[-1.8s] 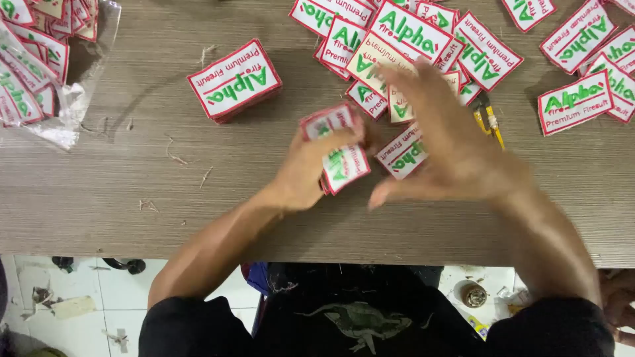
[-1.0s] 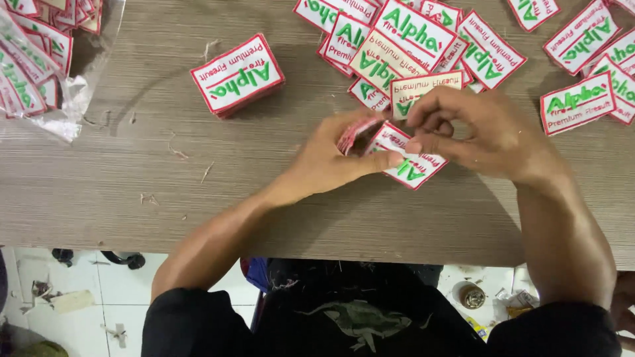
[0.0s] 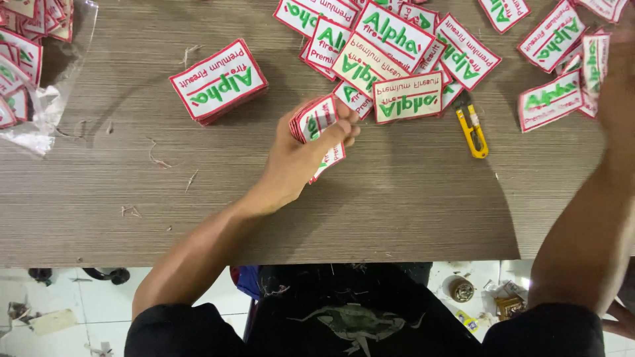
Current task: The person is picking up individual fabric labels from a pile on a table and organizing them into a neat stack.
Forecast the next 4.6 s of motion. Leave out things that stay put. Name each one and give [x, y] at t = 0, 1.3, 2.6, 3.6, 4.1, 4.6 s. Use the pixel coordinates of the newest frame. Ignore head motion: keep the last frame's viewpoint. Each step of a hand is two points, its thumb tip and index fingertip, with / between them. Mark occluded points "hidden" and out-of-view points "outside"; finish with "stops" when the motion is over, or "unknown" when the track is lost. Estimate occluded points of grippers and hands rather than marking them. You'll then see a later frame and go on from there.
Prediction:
white Alpha label: [504, 9] [504, 9] [492, 3] hidden hidden hidden
white Alpha label: [394, 36] [394, 36] [394, 36] [400, 58] [392, 50] [397, 82]
left hand: [349, 122]/[351, 116] [351, 122]/[353, 104] [348, 142]/[332, 82] [346, 130]/[336, 103] [350, 131]/[346, 109] [348, 123]/[344, 93]
right hand: [602, 35]/[596, 38] [428, 108]/[423, 97] outside [398, 61]/[418, 67] [390, 55]/[393, 51] [393, 86]/[388, 69]

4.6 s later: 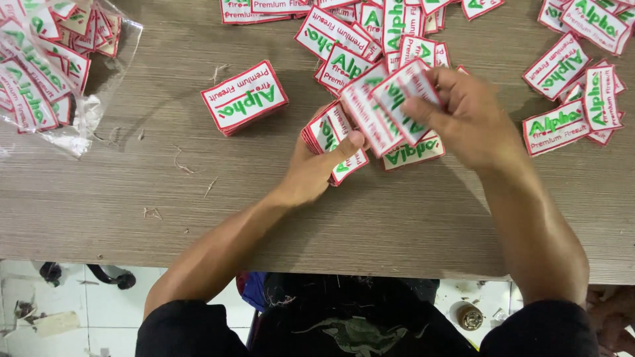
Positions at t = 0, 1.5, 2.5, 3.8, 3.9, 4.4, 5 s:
hand-sized bundle of red-edged labels: [333, 141] [345, 181] [310, 132] [349, 163] [348, 162] [311, 125] [293, 122]
cream-backed Alpha label: [368, 108] [368, 108] [372, 103] [355, 162] [354, 161] hidden hidden
cream-backed Alpha label: [413, 150] [413, 150] [413, 150] hidden hidden [414, 156] [380, 161]
left hand: [362, 137]/[359, 110] [354, 188]/[371, 154] [326, 118]/[318, 113] [327, 131]/[370, 136] [326, 134]/[363, 140] [327, 112]/[336, 105] [317, 104]/[316, 106]
right hand: [405, 105]/[400, 90] [350, 237]/[317, 159] [390, 107]/[393, 96] [337, 201]/[338, 136] [336, 195]/[339, 134] [427, 166]/[420, 126] [391, 150]/[384, 130]

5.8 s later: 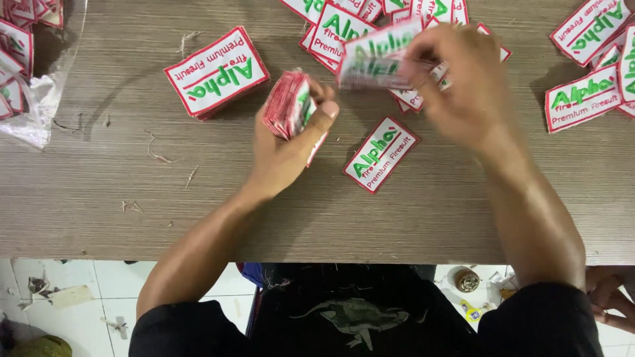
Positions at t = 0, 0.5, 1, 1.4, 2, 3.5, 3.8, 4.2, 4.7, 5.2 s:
hand-sized bundle of red-edged labels: [293, 111] [296, 120] [294, 119] [286, 117] [315, 141] [331, 153] [340, 165] stops
cream-backed Alpha label: [381, 155] [381, 155] [373, 163] [375, 137] [391, 118] hidden hidden hidden hidden hidden
white Alpha label: [379, 61] [334, 106] [307, 119] hidden hidden hidden hidden hidden hidden hidden
white Alpha label: hidden [387, 48] [387, 48] [387, 48] [387, 48] [387, 48] [387, 48] [384, 50] outside hidden
white Alpha label: [343, 33] [343, 33] [343, 33] [343, 33] [343, 33] [343, 33] [343, 33] [343, 33] [343, 33] [353, 53]
left hand: [334, 109]/[326, 97] [351, 132]/[347, 96] [312, 133]/[338, 76] [324, 125]/[326, 95] [337, 161]/[367, 117] [351, 162]/[361, 128] [366, 183]/[378, 148] [367, 181]/[377, 138] [367, 180]/[371, 144] [372, 186]/[375, 148]
right hand: [402, 65]/[406, 64] [378, 111]/[378, 100] [367, 141]/[373, 134] [374, 143]/[381, 134] [448, 43]/[428, 107] [339, 224]/[335, 134] [329, 181]/[323, 140] [384, 56]/[376, 17] outside [354, 57]/[362, 28]

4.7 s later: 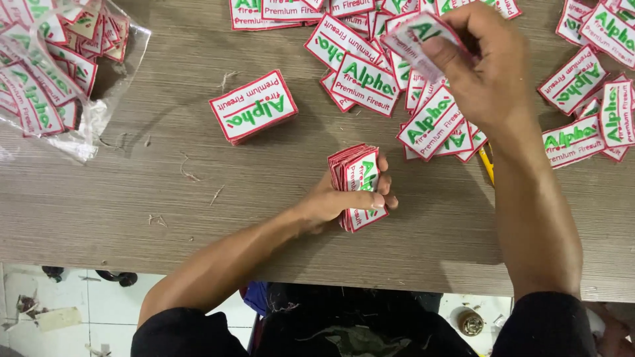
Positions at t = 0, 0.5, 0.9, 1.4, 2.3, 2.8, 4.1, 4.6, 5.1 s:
hand-sized bundle of red-edged labels: [358, 186] [359, 189] [323, 157] [329, 158] [353, 184] [354, 187] [315, 158] [321, 160] [357, 187]
white Alpha label: [365, 85] [372, 96] [394, 93] [351, 158] hidden hidden hidden hidden hidden
white Alpha label: [342, 46] [342, 46] [342, 46] [342, 46] [342, 46] [361, 41] hidden hidden hidden
white Alpha label: hidden hidden hidden [349, 89] [349, 89] [349, 89] [380, 129] [402, 158] [369, 189]
left hand: [382, 203]/[386, 171] [385, 209]/[388, 176] [353, 154]/[340, 129] [346, 143]/[352, 128] [365, 189]/[365, 119] [377, 217]/[393, 163] [354, 174]/[337, 117] [357, 171]/[339, 127] [384, 203]/[389, 170]
right hand: [423, 39]/[437, 39] [371, 98]/[378, 76] [397, 82]/[418, 103] [362, 138]/[362, 109] [357, 91]/[358, 27] [362, 65]/[368, 45] [402, 147]/[402, 128] [413, 156]/[403, 150] [381, 243]/[402, 145]

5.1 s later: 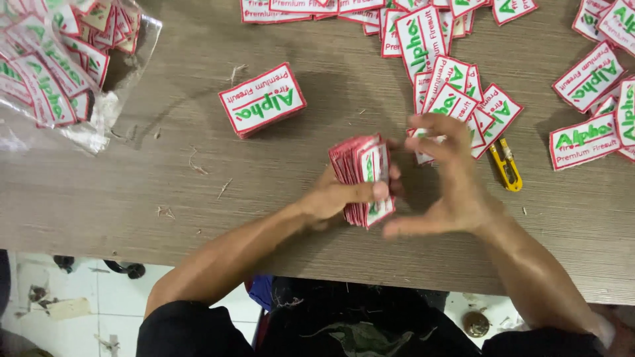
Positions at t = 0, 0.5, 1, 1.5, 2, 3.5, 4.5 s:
hand-sized bundle of red-edged labels: [363, 180] [384, 207] [387, 207] [374, 215] [392, 212] [385, 215] [369, 176]
white Alpha label: [446, 111] [446, 111] [446, 111] [446, 111] [446, 111] [446, 111] [441, 129]
left hand: [390, 197]/[395, 163] [376, 173]/[407, 180] [410, 200]/[407, 201] [364, 217]/[383, 196] [392, 226]/[409, 159] [404, 232]/[401, 141] [394, 200]/[387, 127]
right hand: [386, 237]/[409, 138] [370, 241]/[399, 165] [364, 244]/[380, 180] [380, 259]/[383, 208] [379, 214]/[374, 211] [382, 224]/[391, 175] [476, 126]/[457, 82]

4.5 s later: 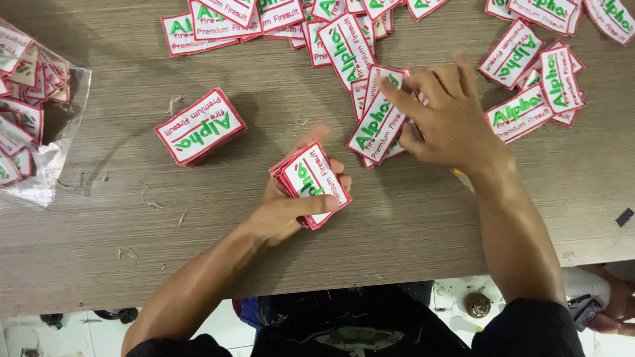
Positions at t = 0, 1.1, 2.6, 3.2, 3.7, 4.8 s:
hand-sized bundle of red-edged labels: [311, 184] [301, 171] [306, 184] [305, 180] [304, 182] [312, 203]
white Alpha label: [378, 127] [358, 125] [312, 183] hidden hidden hidden
white Alpha label: hidden hidden [383, 120] [375, 101] [332, 148] hidden
left hand: [335, 204]/[322, 134] [321, 176]/[292, 117] [319, 191]/[309, 127] [328, 178]/[305, 133] [323, 176]/[302, 136] [330, 216]/[315, 138]
right hand: [409, 119]/[380, 82] [388, 128]/[377, 113] [392, 124]/[387, 78] [373, 99]/[383, 116] [350, 154]/[353, 144] [325, 198]/[295, 191]

